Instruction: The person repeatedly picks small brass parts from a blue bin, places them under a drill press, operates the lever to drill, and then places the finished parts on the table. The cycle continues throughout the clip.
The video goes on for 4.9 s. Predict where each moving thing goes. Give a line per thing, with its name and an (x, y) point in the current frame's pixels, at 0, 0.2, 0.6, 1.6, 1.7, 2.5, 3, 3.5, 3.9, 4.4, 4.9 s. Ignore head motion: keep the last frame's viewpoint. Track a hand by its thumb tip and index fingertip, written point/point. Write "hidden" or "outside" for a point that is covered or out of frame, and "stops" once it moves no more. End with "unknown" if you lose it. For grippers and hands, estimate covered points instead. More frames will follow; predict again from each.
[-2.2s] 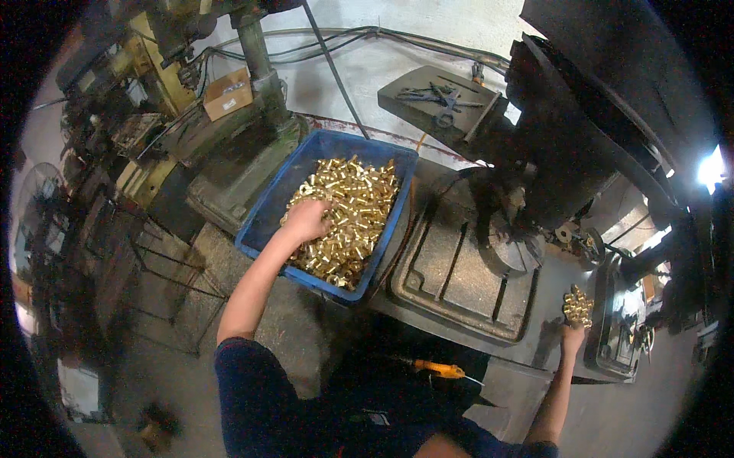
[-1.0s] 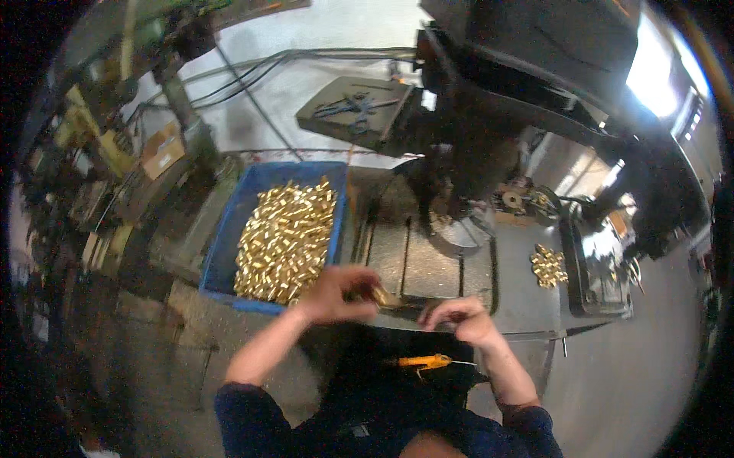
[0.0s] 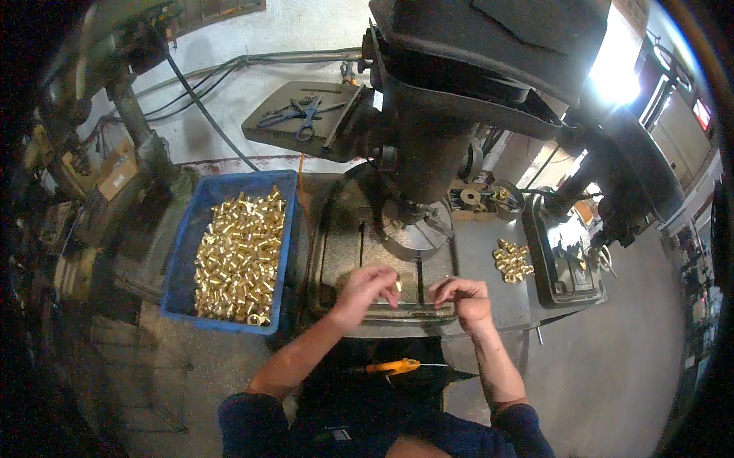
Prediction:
drill press feed lever: (492, 141) (492, 141) (487, 136) (503, 211) (506, 213) (518, 196) (514, 209) (488, 136) stops
small brass fitting: (397, 285) (388, 254) (392, 245) (395, 241) (394, 239) (393, 233) (394, 239) (477, 254) (519, 262) hidden hidden
left hand: (394, 275)/(398, 280) (386, 244)/(389, 247) (391, 237)/(386, 239) (393, 235)/(387, 235) (390, 234)/(387, 236) (390, 250)/(394, 240) (390, 249)/(394, 239) (428, 291)/(445, 273) (312, 259)/(318, 236) (230, 268)/(226, 259) (236, 262)/(228, 259)
right hand: (454, 307)/(440, 298) (479, 294)/(465, 284) (529, 162)/(521, 142) (542, 289)/(542, 292) (541, 287)/(541, 292) (573, 240)/(574, 256) (548, 271)/(553, 270) (426, 312)/(423, 287) (513, 263)/(513, 255) (534, 261)/(536, 258) (523, 281)/(517, 269)

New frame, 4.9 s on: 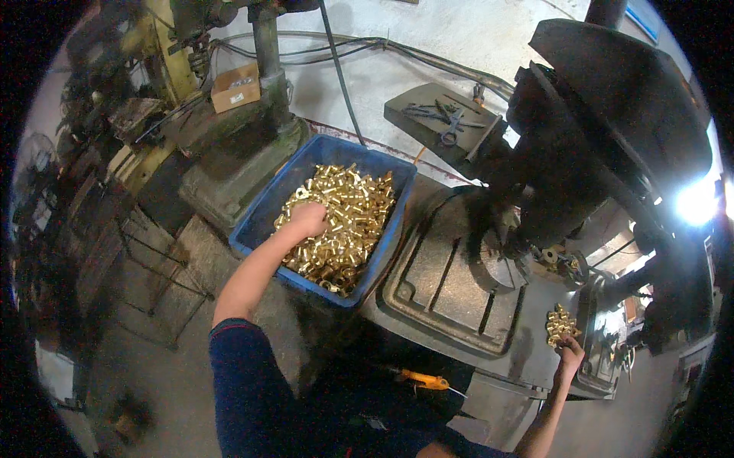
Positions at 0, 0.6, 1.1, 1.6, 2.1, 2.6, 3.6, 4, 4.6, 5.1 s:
drill press feed lever: (600, 211) (600, 211) (600, 211) (600, 211) (598, 211) (610, 268) (619, 252) (595, 279) (630, 193) (630, 193)
small brass fitting: (325, 218) (442, 351) (455, 350) (475, 271) (479, 268) (480, 270) (485, 260) (485, 262) (498, 314) (539, 319)
left hand: (324, 225)/(317, 218) (444, 345)/(444, 352) (456, 339)/(457, 344) (480, 263)/(472, 261) (481, 263)/(472, 261) (482, 265)/(474, 263) (476, 274)/(481, 265) (477, 274)/(482, 267) (490, 309)/(505, 299) (471, 309)/(492, 298)
right hand: (563, 349)/(563, 335) (461, 371)/(449, 362) (479, 362)/(471, 357) (521, 365)/(514, 353) (636, 198)/(635, 189) (626, 343)/(625, 339) (659, 277)/(656, 291) (602, 350)/(599, 351) (499, 342)/(509, 317) (534, 328)/(534, 314)

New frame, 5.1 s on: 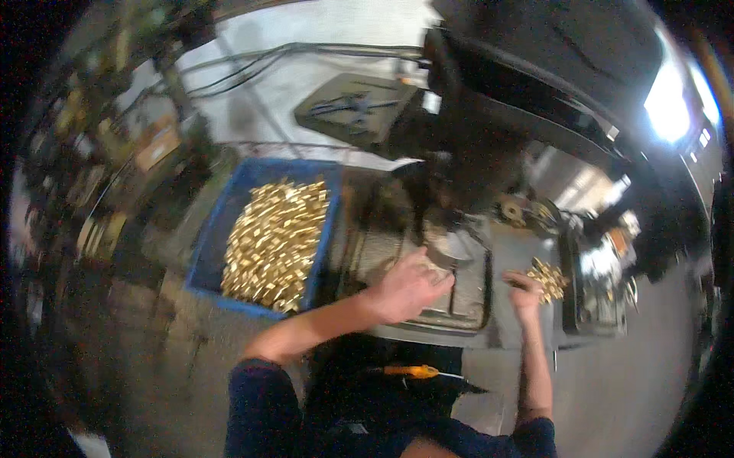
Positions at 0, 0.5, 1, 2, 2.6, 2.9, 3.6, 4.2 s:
drill press feed lever: (569, 123) (569, 123) (569, 123) (569, 123) hidden hidden (566, 195) (554, 225)
small brass fitting: (513, 281) (547, 278) hidden hidden hidden hidden hidden hidden
left hand: (425, 295)/(445, 278) (280, 226)/(281, 214) (275, 197)/(263, 188) (402, 327)/(403, 315) (427, 245)/(425, 248) stops
right hand: (509, 291)/(507, 277) (546, 279)/(552, 271) (515, 321)/(519, 310) (417, 348)/(411, 343) (506, 325)/(495, 315) (553, 241)/(545, 240) (648, 264)/(637, 250) (598, 290)/(592, 296)

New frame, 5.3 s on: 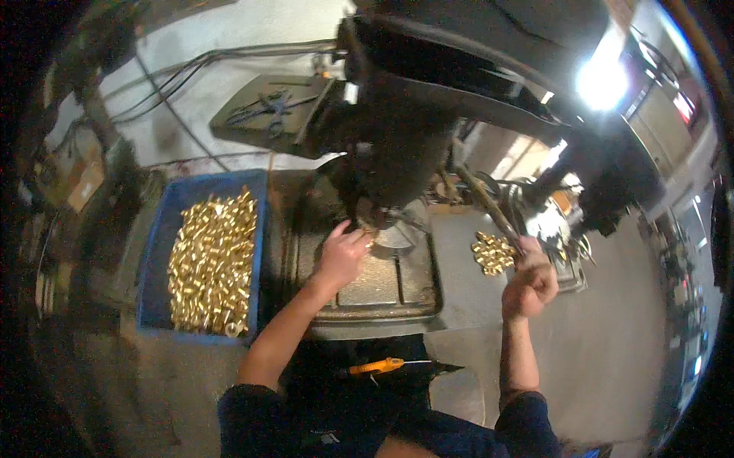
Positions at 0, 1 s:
small brass fitting: (369, 242) (396, 341)
left hand: (364, 247)/(369, 235) (387, 337)/(394, 329)
right hand: (534, 279)/(534, 272) (416, 352)/(401, 337)

